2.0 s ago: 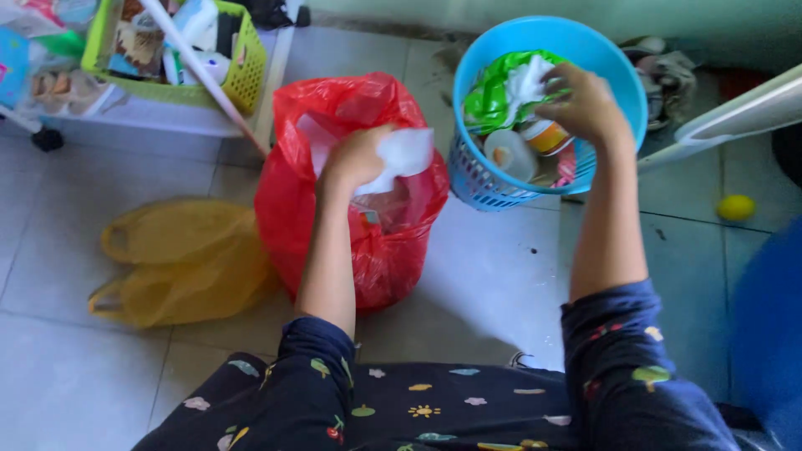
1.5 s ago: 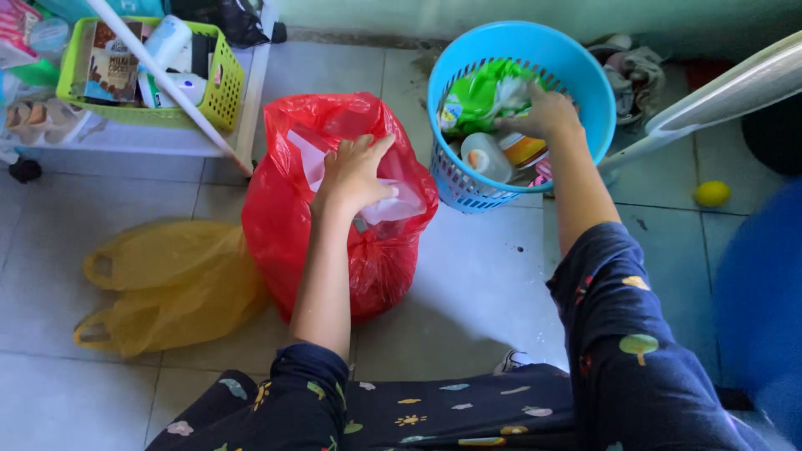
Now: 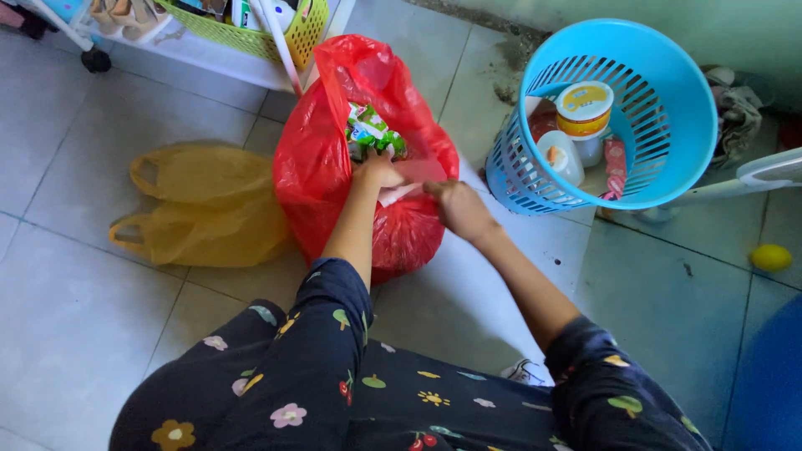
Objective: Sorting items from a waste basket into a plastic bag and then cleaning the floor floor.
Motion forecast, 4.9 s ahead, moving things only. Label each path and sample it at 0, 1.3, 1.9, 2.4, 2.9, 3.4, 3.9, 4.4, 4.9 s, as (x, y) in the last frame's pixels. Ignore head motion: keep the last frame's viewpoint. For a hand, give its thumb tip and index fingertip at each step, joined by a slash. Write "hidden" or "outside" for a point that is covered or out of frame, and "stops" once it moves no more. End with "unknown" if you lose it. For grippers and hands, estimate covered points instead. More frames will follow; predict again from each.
red plastic bag: (361, 163) (380, 165) (381, 167) (388, 183) (388, 169) (389, 164) (404, 169) stops
green and white wrapper: (372, 133) (397, 138) stops
white jug with orange cap: (560, 158) (566, 152) (631, 115) (390, 138) hidden hidden hidden hidden hidden
yellow jar with white lid: (584, 110) (584, 110) (584, 110) (584, 110) (584, 110) (584, 110) (584, 110) (552, 129) (632, 97)
left hand: (404, 175)/(385, 150) (463, 107)/(460, 82) (342, 113)/(318, 103) (340, 106)/(329, 109) (308, 93)/(302, 96) (325, 92)/(304, 76) (527, 132)/(496, 92) (516, 163)/(494, 104) (437, 102)/(428, 78)
right hand: (444, 208)/(430, 185) (577, 170)/(559, 142) (670, 145)/(696, 93) (407, 162)/(402, 129) (443, 182)/(461, 137) (476, 182)/(477, 139) (554, 189)/(550, 170) (529, 160)/(573, 94) (681, 86)/(634, 70)

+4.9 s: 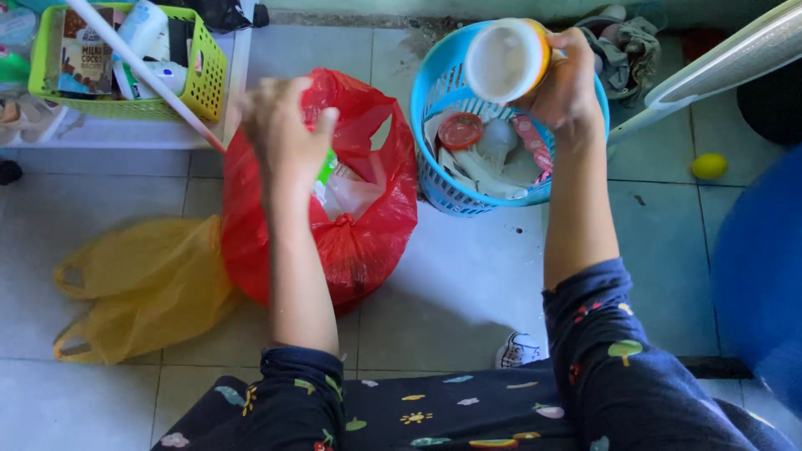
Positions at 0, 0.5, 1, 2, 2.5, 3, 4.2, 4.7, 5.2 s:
blue waste basket: (508, 123) (508, 123) (508, 123) (503, 114) (516, 102) stops
yellow jar with white lid: (510, 60) (353, 156) (364, 184) hidden hidden hidden (389, 171) stops
long white plastic strip: (486, 178) (486, 178) (486, 178) (486, 178) (486, 178) (482, 143) (336, 184) (349, 143) (348, 171)
left hand: (332, 117)/(314, 96) (247, 165)/(257, 146) (240, 171)/(235, 119) (415, 142)/(392, 149) (436, 142)/(414, 149) (424, 130)/(410, 136) (288, 155)/(304, 105) (306, 143)/(306, 96) (318, 114)/(340, 65)
right hand: (547, 39)/(507, 34) (393, 124)/(368, 122) (389, 221)/(370, 188) (585, 102)/(598, 102) (591, 112)/(600, 100) (486, 175)/(494, 151) (350, 201)/(327, 185) (390, 156)/(388, 144) (371, 187)/(368, 162)

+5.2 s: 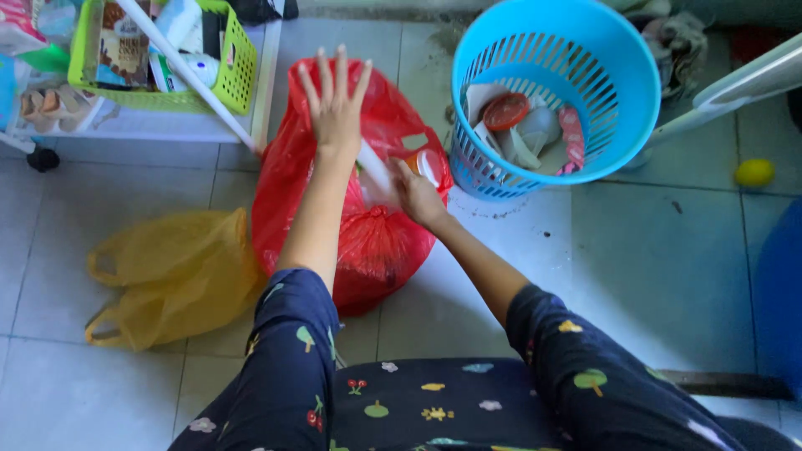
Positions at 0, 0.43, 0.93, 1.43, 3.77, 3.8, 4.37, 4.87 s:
red plastic bag: (351, 188) (350, 193) (388, 208) (388, 206) (401, 200) stops
blue waste basket: (551, 95) (551, 95) (551, 95) (551, 95) (618, 218) (626, 223) (684, 222) (684, 222)
long white plastic strip: (376, 169) (368, 143) (397, 184) hidden hidden hidden hidden hidden
left hand: (344, 110)/(368, 60) (329, 69)/(328, 68) (377, 117)/(388, 111) (377, 95)/(381, 87) (525, 213)/(534, 221) (526, 219)/(533, 225) (532, 282)/(597, 233) (481, 176)/(510, 163)
right hand: (394, 185)/(392, 159) (403, 177)/(396, 155) (386, 179)/(372, 163) (412, 202)/(386, 178) (592, 207)/(596, 205) (595, 212)/(604, 206) (630, 230)/(619, 221) (622, 226)/(641, 198)

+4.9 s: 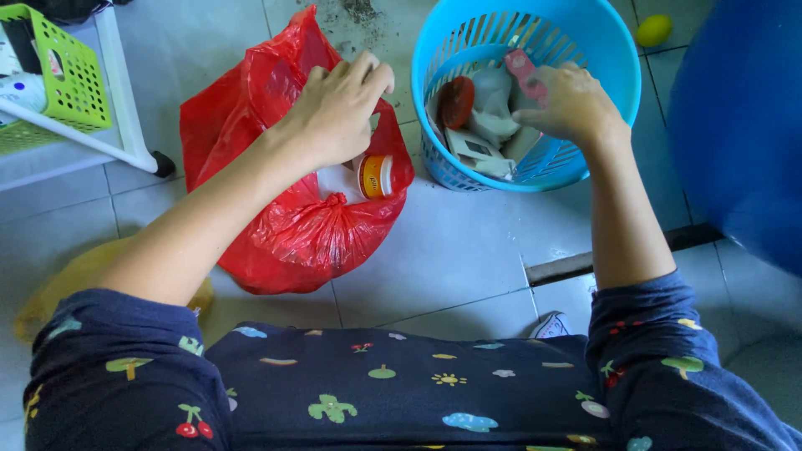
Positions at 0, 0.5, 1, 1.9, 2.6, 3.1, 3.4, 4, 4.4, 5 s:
red plastic bag: (294, 163) (294, 163) (294, 163) (283, 159) (285, 164) (293, 175) (296, 179) (295, 171) stops
blue waste basket: (524, 90) (524, 90) (524, 90) (524, 90) (524, 90) (524, 90) (524, 90) (583, 124) (554, 151) (528, 132)
white carton with black print: (476, 153) (476, 153) (472, 159) (572, 90) (305, 218) (314, 211) (314, 211) hidden hidden hidden
small translucent white bottle: (491, 90) (491, 90) (491, 90) (491, 90) (491, 90) (491, 90) (491, 90) (491, 90) (518, 136) (515, 143)
left hand: (356, 111)/(379, 88) (373, 111)/(395, 71) (346, 113)/(366, 91) (275, 201)/(277, 208) (263, 238)/(279, 240) (299, 230)/(309, 214) (323, 192)/(333, 167) (380, 169)/(385, 156) (497, 181)/(505, 157) (522, 162)/(503, 116)
right hand: (521, 120)/(532, 86) (480, 179)/(461, 129) (456, 161)/(443, 139) (598, 76)/(599, 42) (306, 211)/(291, 197) (493, 62)/(474, 27) (694, 84)/(757, 84) (660, 60)/(679, 37) (607, 80)/(615, 62) (612, 64)/(612, 44)

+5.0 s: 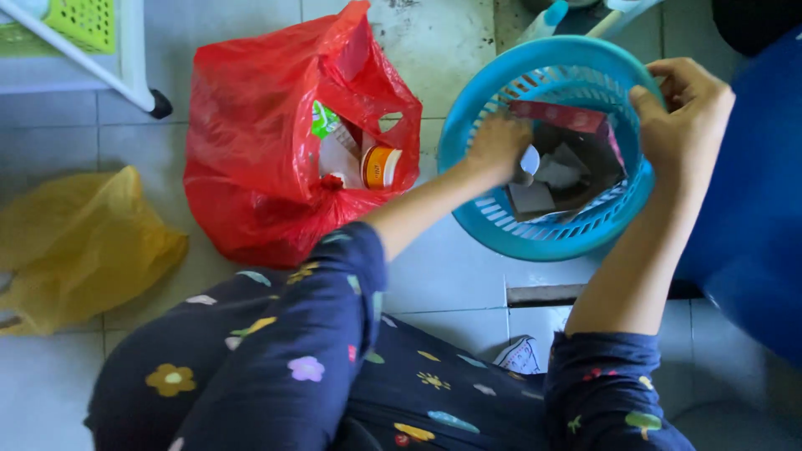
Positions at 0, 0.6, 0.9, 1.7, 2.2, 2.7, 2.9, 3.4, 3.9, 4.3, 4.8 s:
blue waste basket: (551, 148) (580, 145) (580, 140) (588, 138) (592, 162) (585, 160) (588, 163) (610, 152) (665, 181) (665, 181) (670, 208)
small translucent white bottle: (526, 160) (340, 140) (320, 123) (345, 164) stops
pink packet bunched with cardboard scraps: (564, 119) (564, 119) (564, 119) (564, 119) (564, 119) (594, 165) (579, 164) (594, 167) (599, 182) (591, 185) (604, 190)
left hand: (529, 181)/(520, 132) (344, 133)/(316, 107) (333, 117)/(307, 99) (375, 45)/(325, 73) (539, 162)/(570, 104) (578, 228)/(581, 164) (551, 203)/(566, 167) (543, 158)/(540, 160) (561, 180)/(554, 178) (534, 144)/(589, 93) (541, 166)/(570, 118)
right hand: (638, 103)/(643, 83) (646, 74)/(656, 55) (652, 72)/(663, 52) (658, 78)/(666, 63) (654, 100)/(673, 83) (642, 100)/(658, 93) (637, 102)/(655, 94) (705, 118)/(726, 117) (562, 207)/(612, 146) (569, 208)/(641, 162) (593, 202)/(598, 184)

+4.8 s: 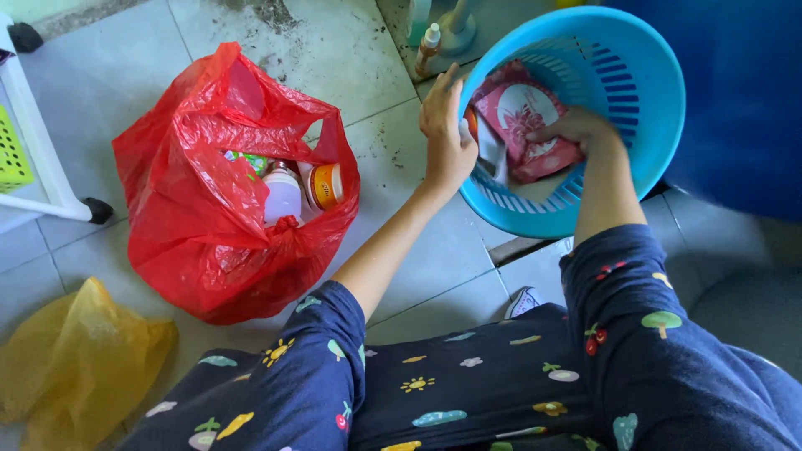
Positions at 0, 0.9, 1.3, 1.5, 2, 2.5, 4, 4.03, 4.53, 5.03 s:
red plastic bag: (238, 188) (238, 188) (238, 188) (232, 205) (237, 199) (216, 201) (255, 197) stops
blue waste basket: (570, 121) (547, 77) (547, 77) (547, 77) (547, 77) (547, 77) (547, 77) (547, 77) (563, 103) (575, 126)
pink packet bunched with cardboard scraps: (524, 125) (539, 62) (358, 121) (341, 172) (244, 128) (193, 182) (258, 249) stops
left hand: (459, 126)/(461, 74) (435, 85)/(424, 39) (251, 161)/(247, 155) (206, 177)/(210, 152) (176, 228)/(171, 160) (139, 199)/(85, 101) (311, 190)/(297, 154) (343, 175)/(321, 142) (479, 143)/(464, 128) (489, 180)/(470, 125)
right hand: (529, 139)/(529, 120) (544, 46)/(542, 11) (386, 131)/(372, 81) (372, 169)/(356, 148) (290, 134)/(280, 82) (238, 197)/(235, 151) (530, 58)/(530, 58) (526, 74)/(531, 77) (516, 116)/(536, 118) (505, 112)/(536, 102)

